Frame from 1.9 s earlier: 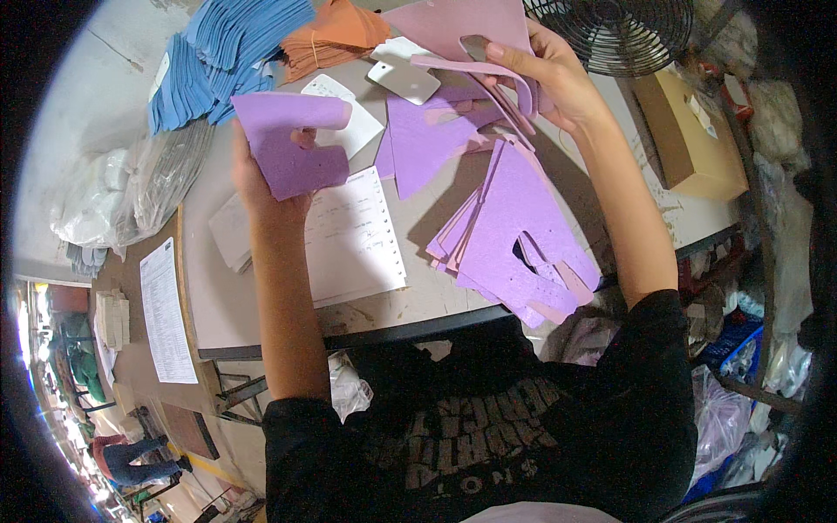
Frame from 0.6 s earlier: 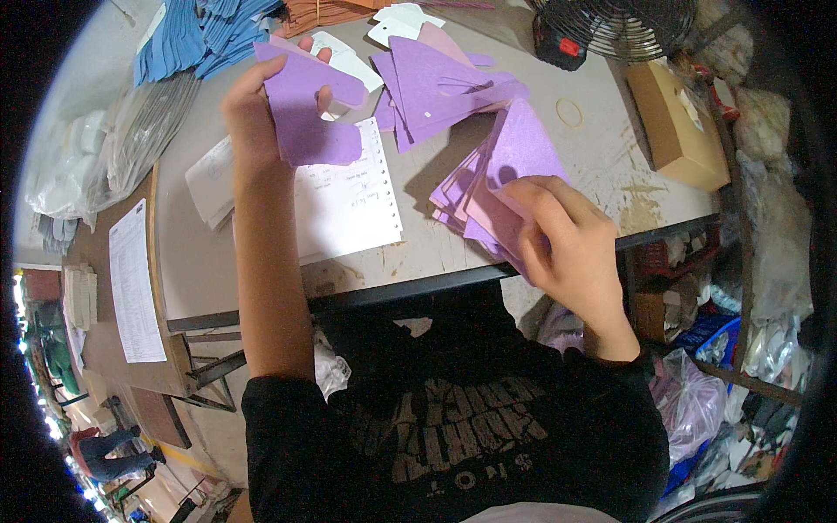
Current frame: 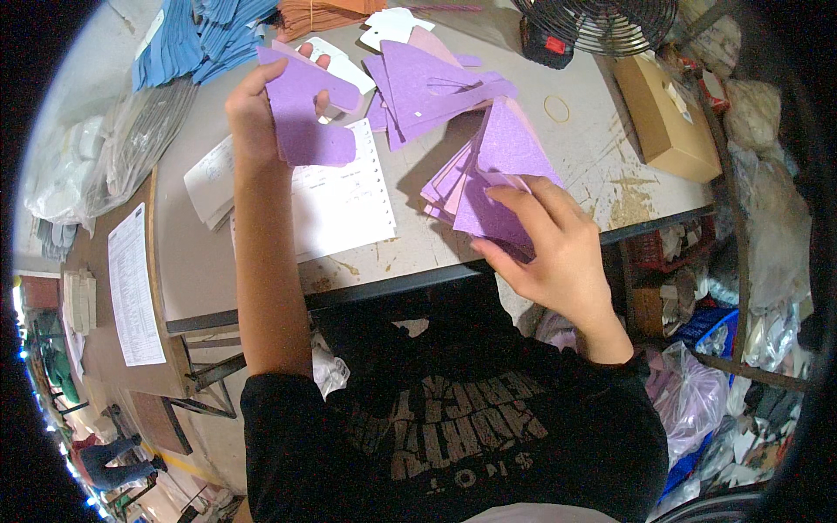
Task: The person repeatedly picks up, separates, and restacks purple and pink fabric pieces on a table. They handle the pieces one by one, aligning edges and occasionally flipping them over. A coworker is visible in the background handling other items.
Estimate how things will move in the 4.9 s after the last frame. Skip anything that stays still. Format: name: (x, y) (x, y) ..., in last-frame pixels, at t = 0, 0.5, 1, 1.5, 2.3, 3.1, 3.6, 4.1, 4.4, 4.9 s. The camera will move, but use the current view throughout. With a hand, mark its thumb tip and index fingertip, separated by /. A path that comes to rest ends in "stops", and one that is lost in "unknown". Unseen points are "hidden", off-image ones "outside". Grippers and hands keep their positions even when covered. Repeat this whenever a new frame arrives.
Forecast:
small bunch of purple fabric pieces: (303, 110) (301, 111) (302, 104) (316, 114) (318, 94) (321, 97) (320, 97) (330, 92) (344, 84) (351, 86)
purple fabric piece with pink back: (421, 78) (421, 78) (415, 76) (438, 36) (468, 25) (466, 27) (493, 1) (497, 2) (475, 15) (470, 20)
left hand: (276, 62)/(284, 40) (250, 57)/(285, 40) (252, 47)/(281, 41) (260, 53)/(282, 61) (272, 86)/(291, 51) (273, 84)/(293, 50) (276, 84)/(295, 48) (280, 83)/(306, 48) (305, 64)/(313, 41) (315, 50)/(319, 37)
right hand: (513, 218)/(505, 196) (492, 227)/(480, 171) (456, 119)/(440, 87) (489, 32)/(479, 38) (514, 29)/(519, 17) (517, 28)/(521, 17) (534, 10)/(542, 7) (533, 12)/(542, 9) (522, 18)/(528, 11) (513, 25)/(516, 24)

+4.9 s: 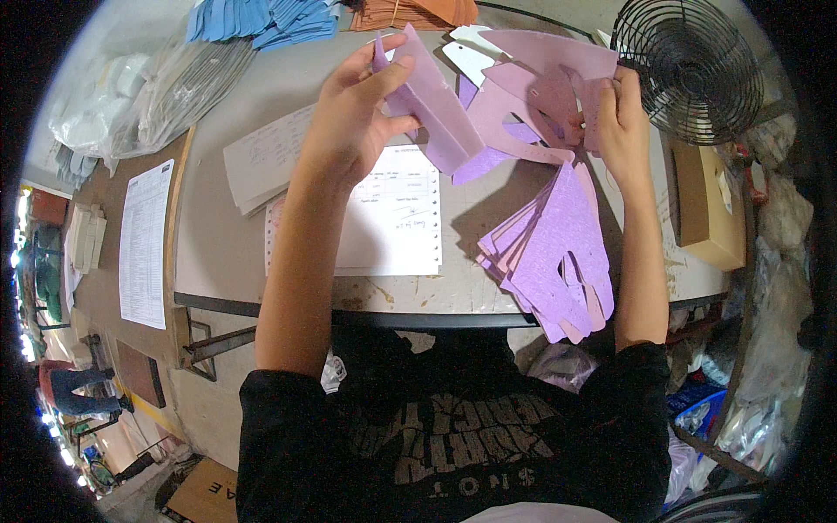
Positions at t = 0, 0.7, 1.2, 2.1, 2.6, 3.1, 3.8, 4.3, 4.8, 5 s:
small bunch of purple fabric pieces: (429, 105) (407, 89) (342, 125) (420, 139) (397, 138) (421, 150) (458, 144) (581, 188) (568, 195) (580, 225)
purple fabric piece with pink back: (560, 65) (567, 86) (508, 108) (452, 124) (424, 136) (516, 103) hidden hidden hidden hidden
pink fabric piece with cutout: (543, 98) hidden hidden (570, 94) stops
left hand: (402, 56)/(405, 40) (357, 52)/(376, 35) (316, 45)/(335, 44) (388, 51)/(443, 63) (354, 53)/(400, 53) (396, 52)/(439, 63) (404, 46)/(439, 49) (583, 89)/(609, 93) (573, 130)/(573, 124) (588, 163)/(573, 150)
right hand: (600, 82)/(601, 81) (586, 98)/(593, 90) (530, 131)/(534, 116) (498, 196)/(480, 172) (497, 191)/(476, 166) (549, 143)/(545, 101) (553, 286)/(554, 246) (568, 269)/(576, 245) (585, 269)/(611, 243) (594, 279)/(616, 248)

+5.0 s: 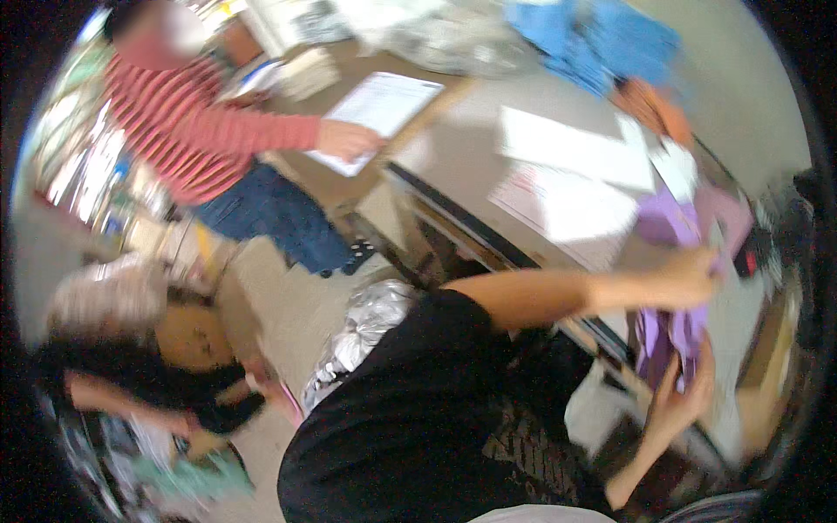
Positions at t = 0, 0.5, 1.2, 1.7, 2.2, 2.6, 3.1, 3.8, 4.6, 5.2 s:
small bunch of purple fabric pieces: (687, 320) (685, 332) (676, 323) (693, 281) (683, 308) (690, 291) (682, 312) (685, 279) (680, 308) (679, 312)
left hand: (712, 275)/(706, 265) (665, 325)/(692, 315) (649, 323)/(672, 330) (674, 298)/(690, 286) (658, 318)/(687, 305) (669, 309)/(688, 294) (657, 330)/(686, 311) (670, 303)/(686, 272) (662, 325)/(690, 307) (659, 326)/(687, 309)
right hand: (682, 354)/(706, 334) (684, 354)/(704, 333) (668, 376)/(681, 366) (630, 374)/(657, 359) (665, 350)/(688, 340) (643, 377)/(659, 362) (672, 355)/(687, 351) (658, 372)/(668, 361) (674, 350)/(690, 341) (677, 358)/(684, 348)

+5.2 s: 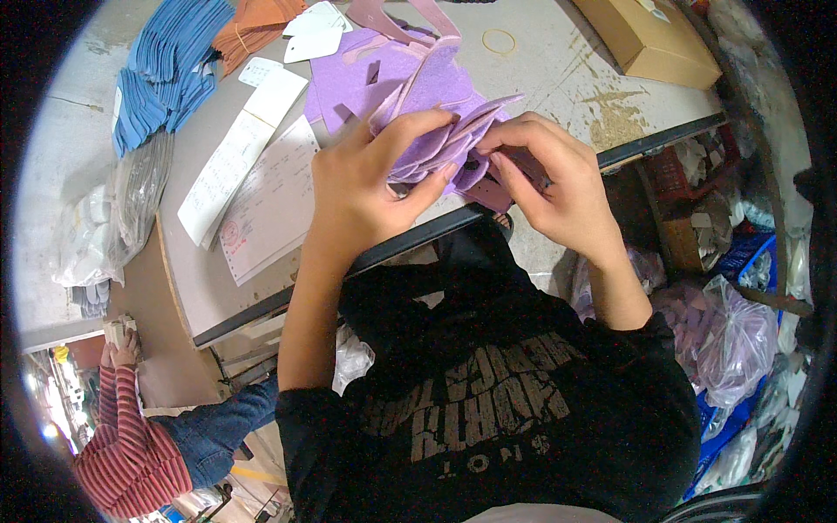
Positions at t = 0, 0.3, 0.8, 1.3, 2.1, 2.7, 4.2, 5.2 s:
thick stack of purple fabric pieces: (490, 177) (490, 177) (490, 177) (489, 148) (494, 144) (496, 161) (438, 139) (409, 101)
small bunch of purple fabric pieces: (438, 128) (432, 123) (433, 124) (430, 124) (432, 119) (461, 132) hidden hidden
left hand: (442, 165)/(439, 118) (439, 155)/(435, 112) (445, 153)/(441, 112) (445, 151)/(436, 109) (446, 149)/(431, 106) (459, 175)/(458, 129) (430, 106)/(426, 102) (338, 246)/(281, 118)
right hand: (498, 161)/(489, 147) (501, 198)/(495, 176) (502, 206)/(500, 183) (508, 198)/(500, 178) (526, 204)/(494, 184) (538, 180)/(524, 152) (483, 167)/(494, 106) (451, 181)/(464, 108)

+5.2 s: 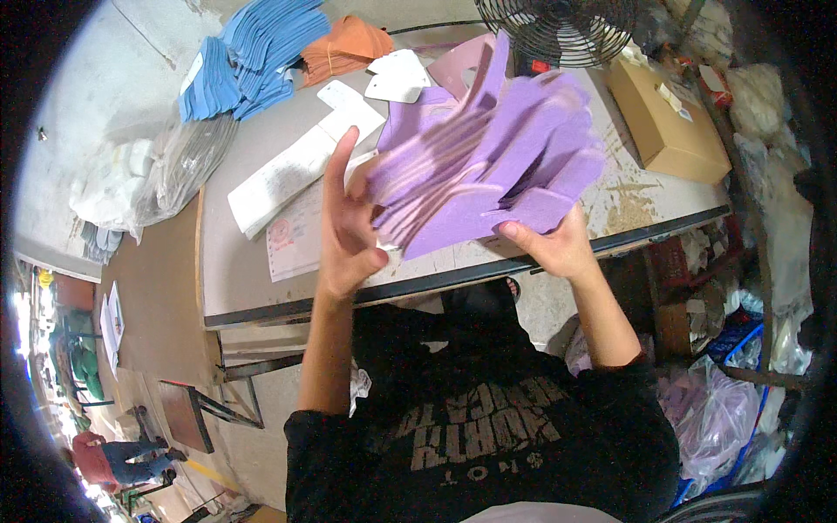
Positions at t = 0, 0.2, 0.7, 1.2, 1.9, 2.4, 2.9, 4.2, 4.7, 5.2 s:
thick stack of purple fabric pieces: (487, 167) (492, 206) (483, 165) (490, 187) (490, 183) (484, 196) (484, 189) (482, 213) stops
loose bunch of purple and pink fabric pieces: (412, 118) (412, 118) (412, 118) (412, 118) (412, 118) (412, 118) (412, 118) (437, 111) (441, 105) (436, 111)
left hand: (407, 264)/(369, 146) (455, 266)/(425, 161) (479, 237)/(423, 132) (493, 252)/(430, 149) (481, 231)/(434, 166) (486, 237)/(403, 144) (480, 232)/(421, 151) (437, 127)/(408, 111) (447, 141)/(404, 110) (435, 147)/(413, 116)
right hand: (493, 237)/(514, 180) (508, 238)/(515, 169) (497, 237)/(521, 138) (552, 203)/(528, 141) (570, 157)/(528, 140) (564, 150)/(507, 144) (546, 159)/(500, 147) (545, 94)/(529, 84) (487, 111)/(475, 90) (470, 118)/(457, 95)

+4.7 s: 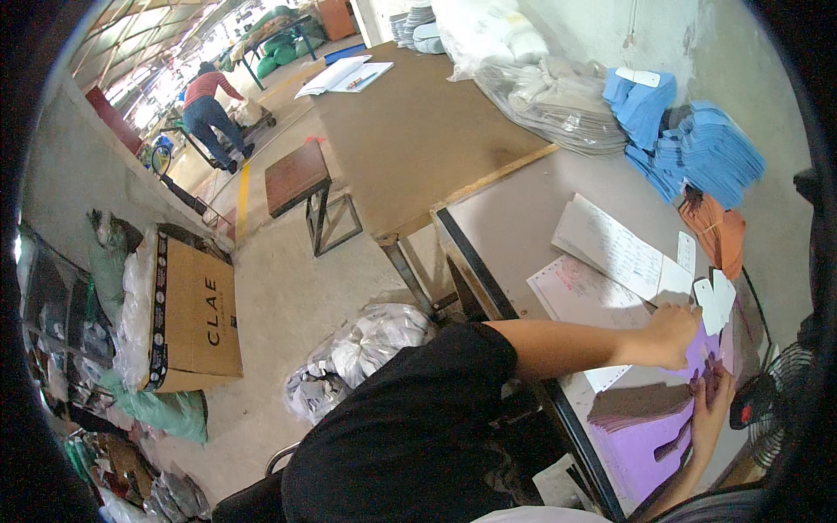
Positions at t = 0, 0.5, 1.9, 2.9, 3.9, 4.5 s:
loose bunch of purple and pink fabric pieces: (701, 348) (703, 351) (726, 365) (725, 361) (740, 366) (758, 382)
light pink fabric piece: hidden hidden hidden hidden (686, 355) (696, 319)
left hand: (675, 368)/(689, 316) (672, 367)/(689, 332) (713, 322)/(716, 330) (716, 329)/(720, 319) (711, 327)/(715, 330) (704, 288)/(711, 301)
right hand: (704, 385)/(717, 366) (699, 382)/(714, 361) (694, 396)/(716, 369) (690, 398)/(712, 367) (714, 388)/(716, 381) (753, 396)/(750, 385)

